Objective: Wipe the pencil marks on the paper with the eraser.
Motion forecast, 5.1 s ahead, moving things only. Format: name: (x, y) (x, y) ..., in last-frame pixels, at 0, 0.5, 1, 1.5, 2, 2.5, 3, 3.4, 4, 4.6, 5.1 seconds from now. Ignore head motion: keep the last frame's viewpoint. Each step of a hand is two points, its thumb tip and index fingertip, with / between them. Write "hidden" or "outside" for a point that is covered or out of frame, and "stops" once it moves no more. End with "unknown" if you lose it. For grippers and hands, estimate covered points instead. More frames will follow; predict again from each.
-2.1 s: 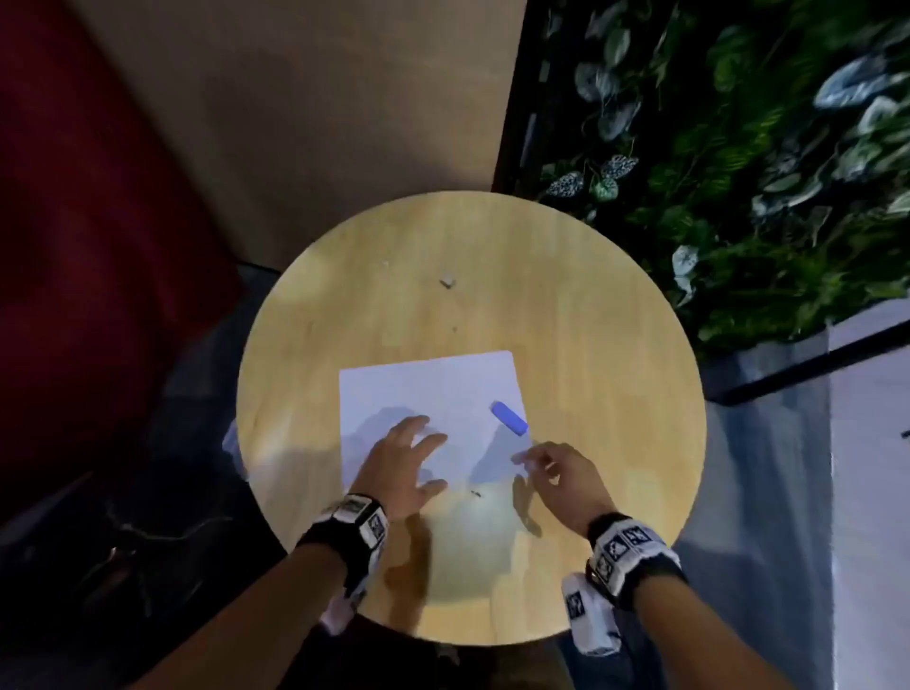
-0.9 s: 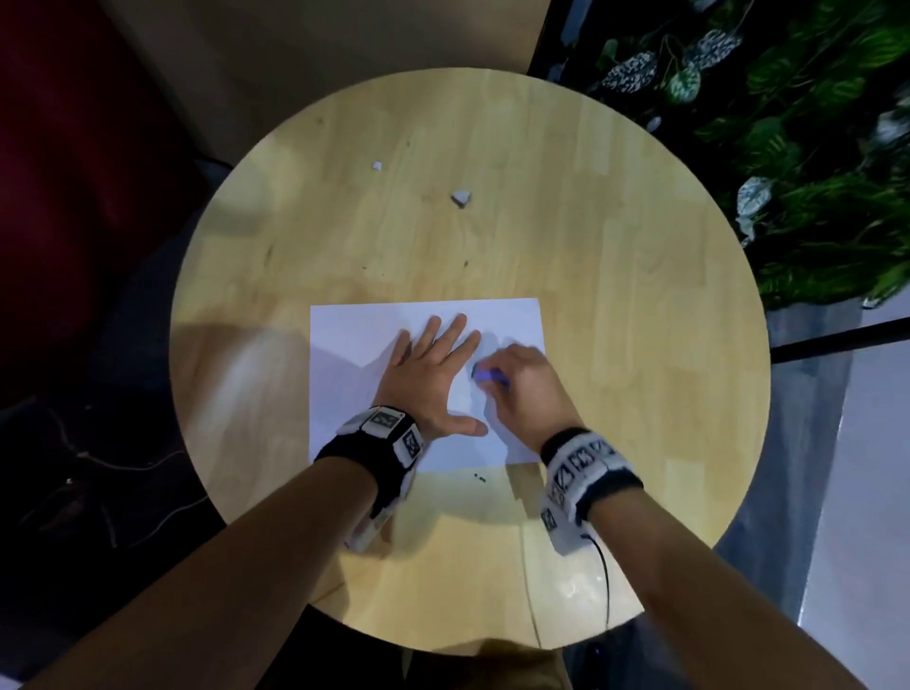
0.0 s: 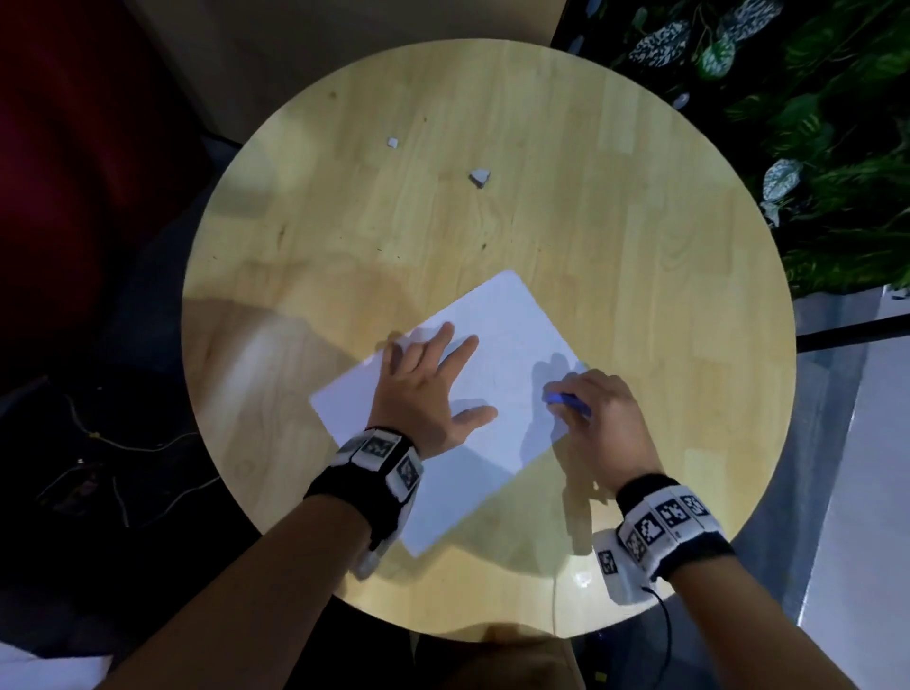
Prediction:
white sheet of paper: (458, 403) (481, 425) (480, 423) (472, 426) (467, 430) (464, 424) (460, 420) (463, 420) (463, 421) (466, 426) (462, 419)
blue eraser: (567, 403) (500, 378) (495, 369) (481, 344) (482, 381) (477, 407) (470, 375) (467, 372) (471, 360) (479, 364) (482, 335)
left hand: (495, 416)/(473, 341) (476, 444)/(459, 332) (474, 444)/(463, 328) (454, 441)/(465, 324) (453, 442)/(460, 321) (445, 432)/(465, 313) stops
right hand: (564, 411)/(551, 399) (492, 388)/(486, 379) (496, 374)/(486, 373) (486, 352)/(476, 349) (485, 384)/(476, 384) (481, 414)/(470, 411) (476, 385)/(465, 385) (475, 380)/(462, 376) (476, 366)/(464, 364) (487, 368)/(474, 365) (484, 341)/(476, 338)

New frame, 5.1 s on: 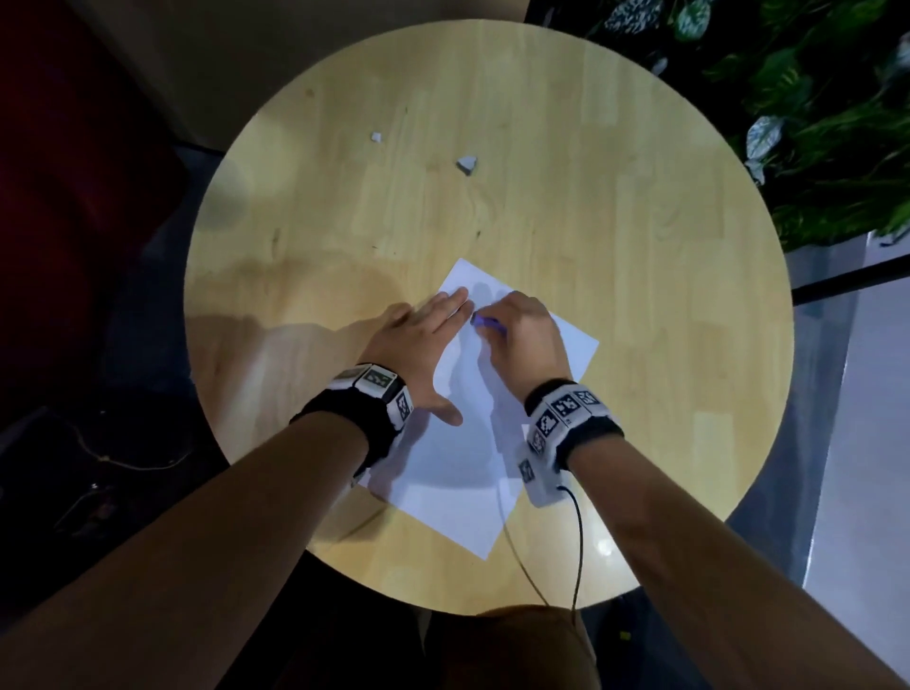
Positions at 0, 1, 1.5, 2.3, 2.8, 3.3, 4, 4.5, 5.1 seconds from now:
white sheet of paper: (475, 407) (477, 409) (522, 409) (519, 406) (519, 405) (519, 406) (517, 407) (542, 386) (543, 384)
blue eraser: (488, 323) (490, 394) (534, 379) (453, 384) (462, 341) (460, 355) (465, 347) (488, 341) (478, 352)
left hand: (457, 419)/(468, 302) (462, 421)/(466, 302) (474, 499)/(439, 434) (452, 426)/(442, 314) (450, 428)/(442, 313) (451, 428)/(442, 314) (453, 429)/(444, 315) (471, 431)/(435, 321) (474, 427)/(446, 307)
right hand: (489, 329)/(481, 327) (498, 401)/(485, 397) (536, 385)/(522, 382) (455, 395)/(448, 387) (463, 348)/(454, 345) (462, 364)/(453, 358) (467, 354)/(457, 350) (489, 350)/(480, 347) (480, 360)/(467, 357)

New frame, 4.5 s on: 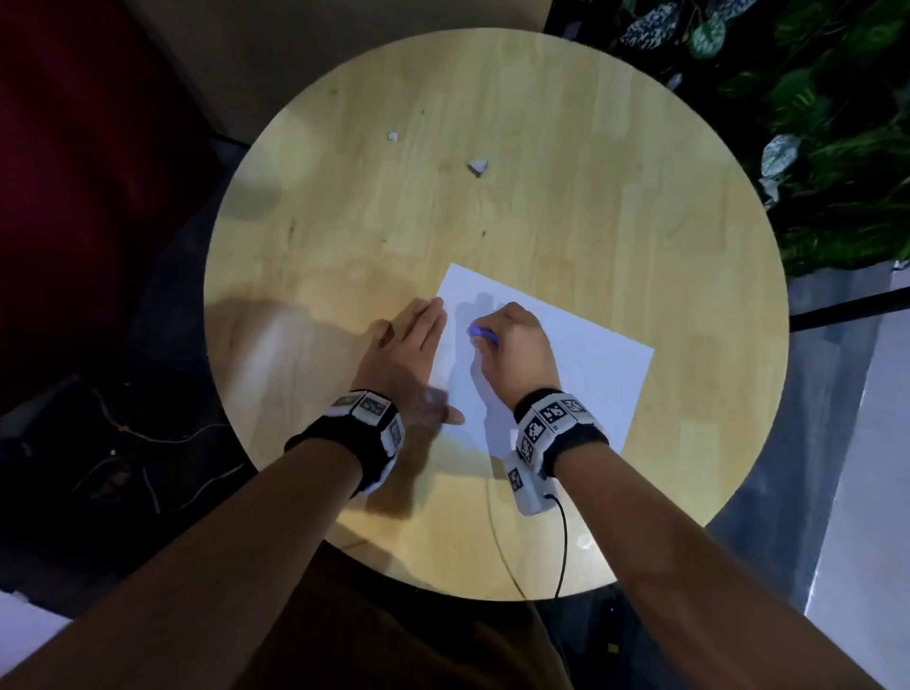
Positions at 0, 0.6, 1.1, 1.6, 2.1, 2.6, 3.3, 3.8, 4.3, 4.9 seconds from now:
white sheet of paper: (532, 380) (533, 378) (531, 375) (530, 374) (529, 378) (530, 376) (527, 376) (522, 369) stops
blue eraser: (483, 334) (473, 344) (482, 327) (476, 314) (472, 372) (474, 363) (469, 368) (469, 348) (466, 300) (455, 366)
left hand: (461, 417)/(435, 312) (464, 415)/(446, 299) (473, 389)/(456, 294) (464, 409)/(458, 295) (464, 414)/(456, 297) (463, 409)/(458, 293) (465, 410)/(457, 293) (471, 414)/(444, 303) (476, 417)/(436, 308) (474, 415)/(434, 306)
right hand: (484, 342)/(476, 339) (474, 351)/(463, 348) (478, 334)/(472, 329) (478, 321)/(467, 320) (477, 379)/(464, 376) (485, 372)/(471, 373) (470, 375)/(459, 373) (464, 351)/(458, 352) (467, 306)/(459, 306) (468, 381)/(454, 379)

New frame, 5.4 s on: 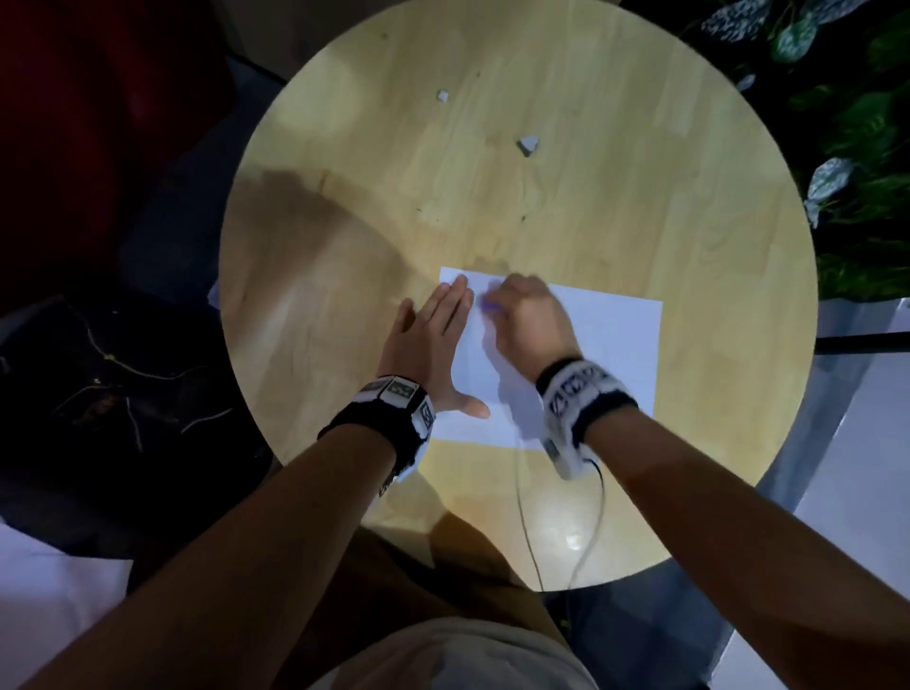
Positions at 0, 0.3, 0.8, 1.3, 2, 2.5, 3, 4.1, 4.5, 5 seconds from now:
white sheet of paper: (545, 364) (544, 365) (531, 283) (491, 295) (492, 294) (490, 294) (491, 295) (492, 294) (469, 272) (416, 311)
blue eraser: (491, 306) (488, 396) (549, 333) (536, 326) (492, 352) (502, 321) (479, 383) (491, 392) (553, 340) (526, 334)
left hand: (488, 410)/(463, 290) (490, 412)/(462, 290) (469, 435)/(437, 362) (449, 369)/(467, 297) (485, 409)/(479, 291) (485, 413)/(480, 290) (484, 408)/(479, 291) (486, 415)/(478, 290) (433, 386)/(432, 324) (484, 384)/(485, 310)
right hand: (500, 321)/(490, 319) (497, 405)/(487, 404) (545, 339)/(537, 333) (543, 333)/(529, 332) (490, 355)/(483, 349) (500, 326)/(494, 318) (476, 387)/(468, 383) (489, 396)/(481, 388) (547, 344)/(541, 330) (522, 340)/(514, 329)

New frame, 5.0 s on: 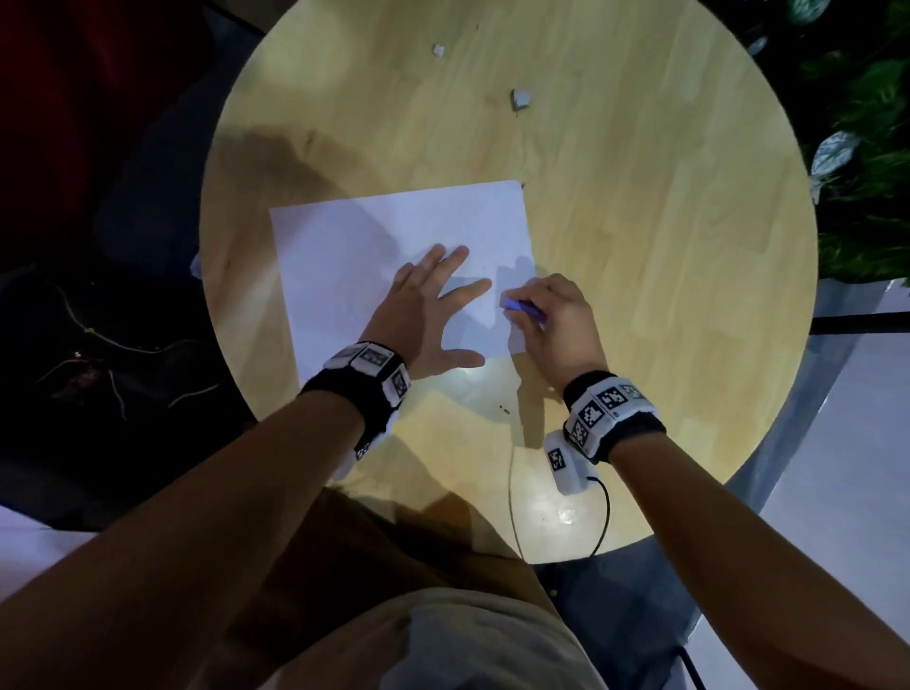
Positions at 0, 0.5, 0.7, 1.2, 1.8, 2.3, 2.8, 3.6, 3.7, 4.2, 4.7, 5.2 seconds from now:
blue eraser: (523, 307) (506, 338) (512, 287) (520, 247) (508, 298) (518, 314) (514, 313) (511, 320) (508, 302) (485, 298) (480, 313) (500, 347)
left hand: (480, 358)/(481, 282) (483, 355)/(492, 260) (483, 333)/(492, 256) (480, 349)/(491, 238) (481, 350)/(489, 230) stops
right hand: (519, 313)/(511, 302) (506, 343)/(498, 335) (511, 290)/(505, 288) (515, 252)/(511, 247) (518, 305)/(507, 303) (534, 324)/(520, 323) (529, 325)/(514, 321) (526, 331)/(510, 325) (523, 312)/(508, 307) (501, 306)/(484, 304) (497, 323)/(480, 317) (519, 355)/(500, 347)

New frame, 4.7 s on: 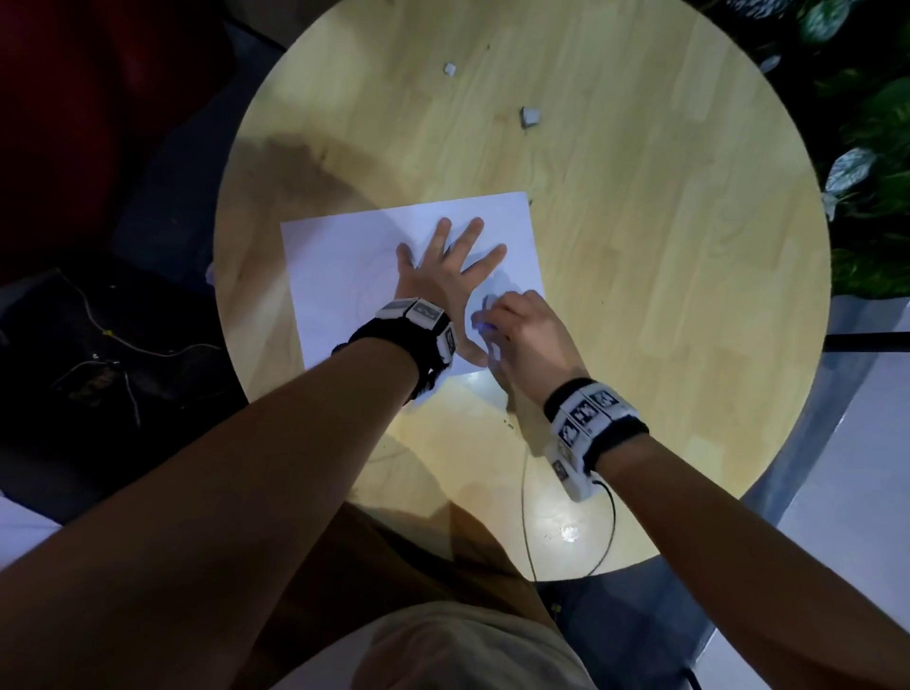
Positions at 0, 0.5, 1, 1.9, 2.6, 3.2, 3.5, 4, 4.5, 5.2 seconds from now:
white sheet of paper: (414, 292) (416, 292) (415, 291) (413, 289) (415, 291) (450, 343) (448, 350) (452, 341) (453, 338) (452, 332)
blue eraser: (485, 327) (504, 362) (488, 333) (534, 286) (519, 344) (559, 314) (521, 338) (512, 366) (514, 341) (517, 374)
left hand: (489, 364)/(498, 246) (489, 363)/(496, 246) (488, 364)/(496, 246) (506, 355)/(511, 257) (510, 361)/(510, 253) (404, 389)/(409, 318) (458, 369)/(433, 325) (484, 390)/(483, 273) (481, 390)/(490, 272) (474, 388)/(495, 266)
right hand: (502, 338)/(485, 332) (523, 370)/(504, 362) (508, 345)/(489, 338) (530, 288)/(523, 280) (529, 350)/(516, 342) (552, 316)/(545, 307) (513, 342)/(507, 331) (520, 369)/(508, 368) (527, 349)/(515, 344) (527, 379)/(514, 371)

